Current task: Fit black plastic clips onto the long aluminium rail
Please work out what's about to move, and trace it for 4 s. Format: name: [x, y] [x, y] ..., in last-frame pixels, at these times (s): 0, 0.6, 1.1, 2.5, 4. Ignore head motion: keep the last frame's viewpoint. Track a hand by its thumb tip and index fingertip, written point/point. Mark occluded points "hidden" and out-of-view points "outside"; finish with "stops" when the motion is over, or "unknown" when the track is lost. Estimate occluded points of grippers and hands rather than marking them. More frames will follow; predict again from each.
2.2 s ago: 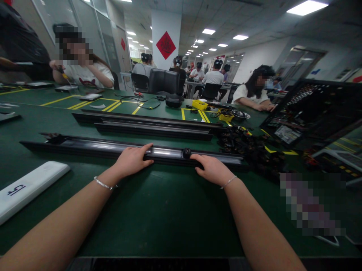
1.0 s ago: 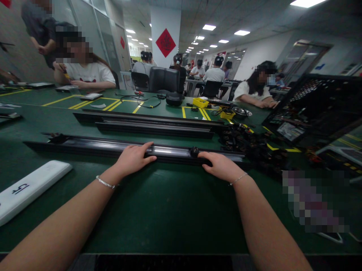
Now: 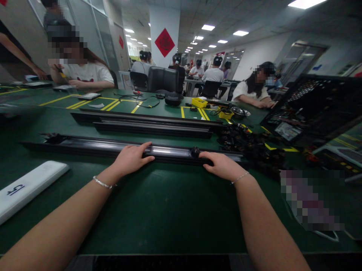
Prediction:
black plastic clip: [196, 152] [201, 153] [202, 153] [212, 151] [224, 151]
right hand: [205, 165]/[197, 157] [209, 165]/[202, 157] [211, 165]/[205, 158] [210, 152]/[210, 148] [220, 153]/[222, 148]

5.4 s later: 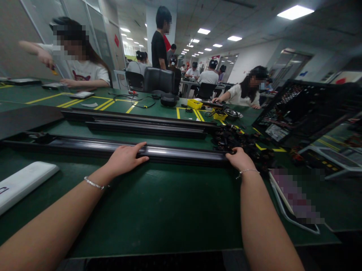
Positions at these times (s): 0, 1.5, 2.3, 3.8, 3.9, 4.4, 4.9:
black plastic clip: [232, 152] [241, 154] [253, 150] hidden hidden hidden hidden
black plastic clip: [45, 139] [45, 139] [45, 139] [46, 137] [47, 137] [49, 137] [60, 139]
left hand: [148, 157]/[145, 143] [148, 157]/[146, 143] [148, 156]/[145, 144] [66, 135]/[47, 134] [65, 135]/[47, 135] [62, 138]/[53, 138] [71, 139]/[57, 136]
right hand: [227, 154]/[233, 151] [239, 156]/[241, 154] [253, 154]/[255, 148] [207, 150]/[204, 151] stops

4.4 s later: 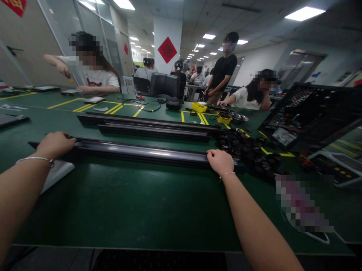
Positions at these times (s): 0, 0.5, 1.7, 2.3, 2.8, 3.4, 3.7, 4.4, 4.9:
black plastic clip: [67, 138] [76, 140] [100, 142] [106, 143] [111, 145] [116, 146] [119, 146] [121, 146] [125, 146]
left hand: [78, 139]/[69, 139] [85, 140]/[73, 137] [106, 142]/[97, 140] [113, 141]/[107, 142] [105, 136]/[102, 142] [111, 140]/[110, 143] [113, 141]/[113, 143] [115, 142]/[115, 144] [118, 142]/[118, 144]

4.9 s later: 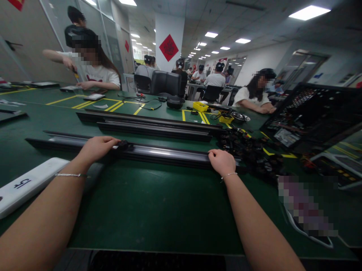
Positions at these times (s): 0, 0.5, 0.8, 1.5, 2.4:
black plastic clip: [124, 145] [130, 145] [131, 146] [131, 146] [134, 147]
left hand: [118, 140]/[118, 142] [122, 142]/[123, 143] [123, 144]/[126, 143] [127, 149]/[128, 144] [130, 152]/[132, 143]

